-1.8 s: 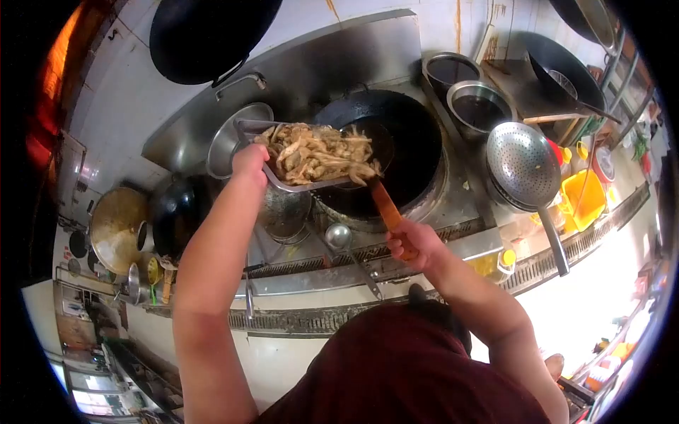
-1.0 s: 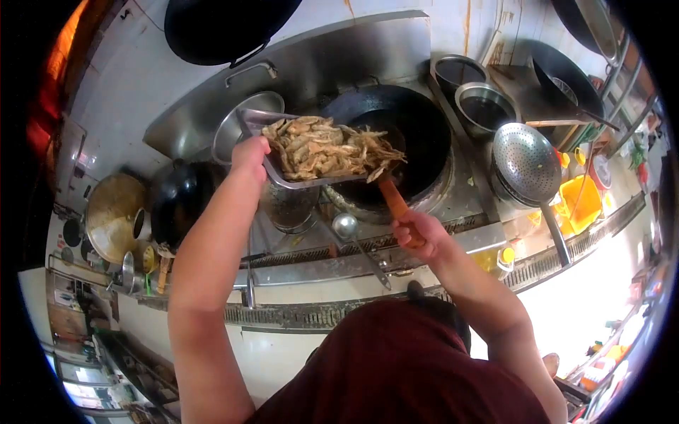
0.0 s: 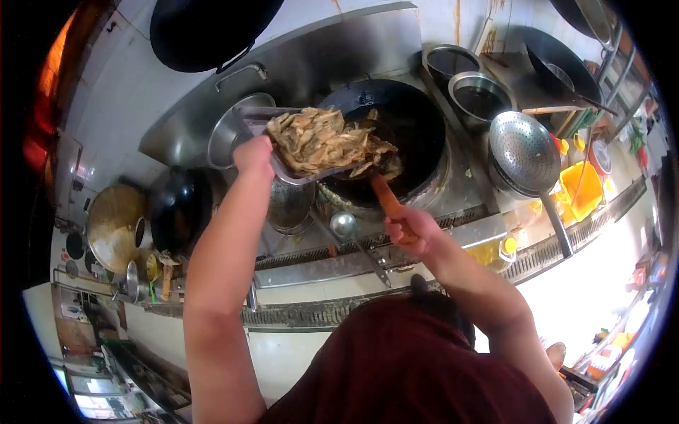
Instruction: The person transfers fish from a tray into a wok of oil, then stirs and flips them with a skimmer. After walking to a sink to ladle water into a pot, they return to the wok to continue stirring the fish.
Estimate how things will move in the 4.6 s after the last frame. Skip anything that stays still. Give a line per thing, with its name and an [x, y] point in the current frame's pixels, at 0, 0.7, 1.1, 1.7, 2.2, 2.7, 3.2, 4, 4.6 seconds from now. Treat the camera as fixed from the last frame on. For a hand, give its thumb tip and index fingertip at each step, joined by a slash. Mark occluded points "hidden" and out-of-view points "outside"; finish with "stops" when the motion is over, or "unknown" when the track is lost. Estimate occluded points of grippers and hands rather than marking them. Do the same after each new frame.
rectangular metal tray of fish: [304, 145] [294, 163] [300, 172] [303, 182] [285, 187] [289, 177] [256, 237] [254, 271] [255, 273]
wire mesh skimmer with wooden handle: [377, 178] [386, 178] [390, 177] [393, 166] [397, 157] [400, 158] [398, 152] [390, 163] [399, 161]
left hand: [268, 146]/[266, 141] [264, 180]/[266, 172] [271, 187]/[270, 183] [267, 207]/[270, 190] [254, 229]/[257, 207] [254, 220]/[257, 202] [232, 283]/[229, 262] [228, 311]/[229, 291] [229, 311]/[232, 290]
right hand: [396, 215]/[394, 220] [407, 221]/[406, 216] [411, 224]/[410, 214] [423, 213]/[418, 204] [432, 202]/[428, 190] [434, 201]/[430, 191] [424, 200]/[426, 192] [413, 210]/[416, 206] [421, 206]/[422, 205]

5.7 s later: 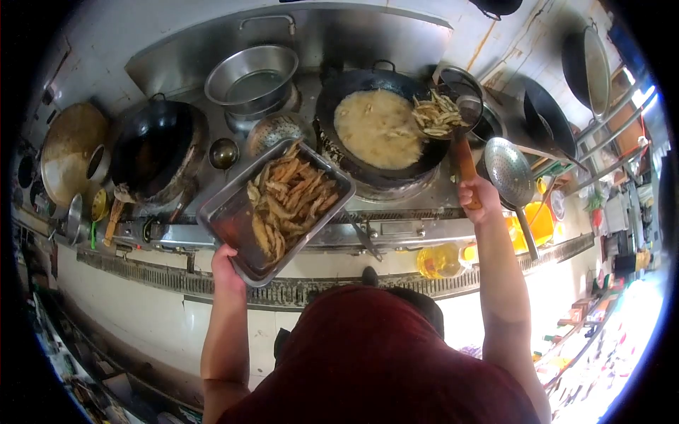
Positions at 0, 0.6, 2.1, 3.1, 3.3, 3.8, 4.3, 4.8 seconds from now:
rectangular metal tray of fish: [277, 210] [289, 203] [292, 185] [262, 228] stops
wire mesh skimmer with wooden handle: [459, 138] [463, 134] [414, 108] [447, 132] [451, 128] [403, 105] [424, 111] [426, 122]
left hand: [233, 251]/[240, 228] [246, 241]/[253, 218] [253, 230]/[259, 212] [257, 269]/[258, 266] [257, 272]/[260, 271] [291, 303]/[292, 308] [291, 308]/[291, 313] [296, 312]/[291, 311]
right hand: [469, 181]/[469, 181] [483, 187]/[481, 184] [468, 194]/[457, 176] [470, 191]/[467, 186] [467, 187]/[465, 177] [426, 157]/[426, 150] [428, 160]/[430, 156] [430, 171]/[432, 167]

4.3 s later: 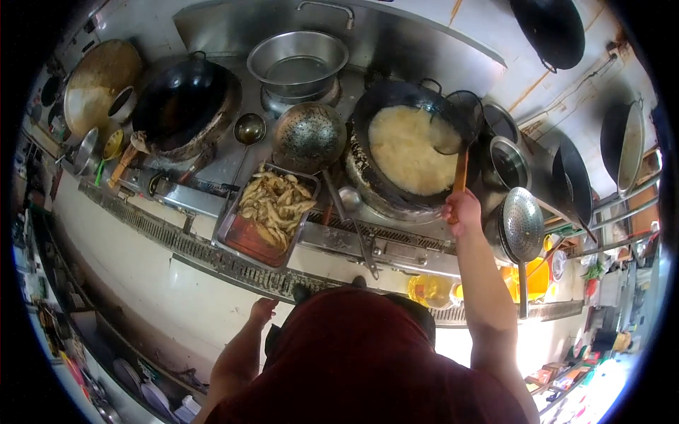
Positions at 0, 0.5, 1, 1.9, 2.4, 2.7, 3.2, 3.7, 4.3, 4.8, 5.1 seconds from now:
wire mesh skimmer with wooden handle: [463, 146] [462, 158] [455, 163] [432, 179] stops
left hand: [276, 300]/[275, 304] [279, 304]/[275, 301] [276, 308]/[277, 303] [284, 304]/[281, 305] [285, 306]/[278, 304] stops
right hand: [452, 196]/[455, 192] [452, 208]/[455, 204] [451, 216]/[453, 209] [439, 247]/[435, 245] [439, 248]/[436, 245] [438, 249]/[435, 244] [439, 249]/[434, 238] [439, 250]/[436, 243] stops

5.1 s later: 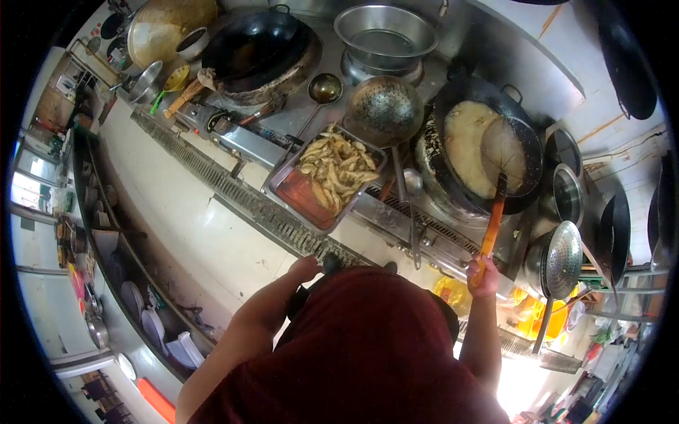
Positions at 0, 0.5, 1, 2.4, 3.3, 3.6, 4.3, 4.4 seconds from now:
wire mesh skimmer with wooden handle: [502, 181] [502, 181] [502, 182] [504, 184] [517, 155] [525, 158] [520, 162] [514, 158]
right hand: [486, 257]/[486, 253] [486, 257]/[485, 253] [485, 257]/[484, 252] [485, 257]/[484, 254] [506, 209]/[509, 204] [501, 208]/[506, 199] [498, 223]/[502, 213] [500, 226]/[506, 213]

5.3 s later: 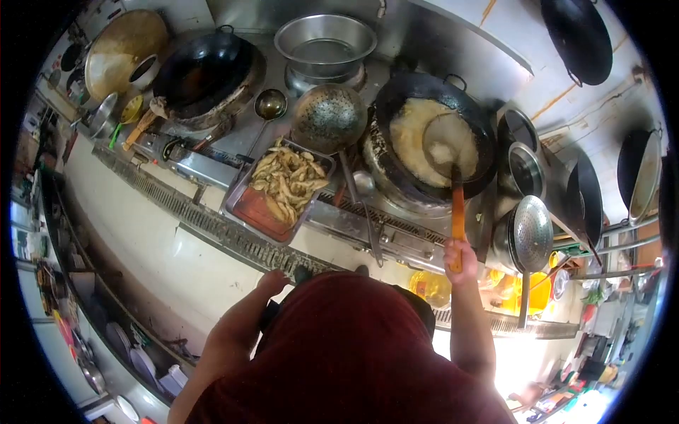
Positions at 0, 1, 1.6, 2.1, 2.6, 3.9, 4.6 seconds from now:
right hand: [458, 243]/[459, 233] [449, 249]/[447, 244] [449, 249]/[447, 239] [448, 250]/[447, 241] stops

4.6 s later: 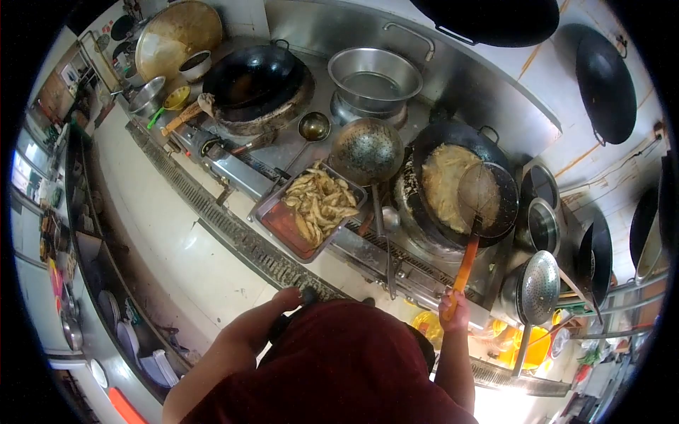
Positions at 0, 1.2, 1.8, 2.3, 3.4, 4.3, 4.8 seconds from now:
wire mesh skimmer with wooden handle: [477, 223] [476, 225] [534, 303] [532, 290] stops
long-handled steel ladle: [312, 131] [312, 131] [312, 131] [312, 131] [312, 131] [306, 147] [286, 83]
empty black wok: [251, 82] [251, 82] [251, 82] [251, 82] [251, 82] [274, 97] [288, 106]
left hand: [301, 306]/[298, 302] [299, 304]/[298, 304] [299, 298]/[297, 299] [312, 300]/[311, 300] [184, 301]/[183, 303] [185, 131]/[188, 135] [212, 101]/[216, 106]
right hand: [458, 293]/[458, 287] [459, 295]/[458, 289] [517, 326]/[516, 323] [468, 322]/[462, 316] [226, 205]/[234, 199] [241, 183]/[251, 183] [203, 109]/[210, 106]

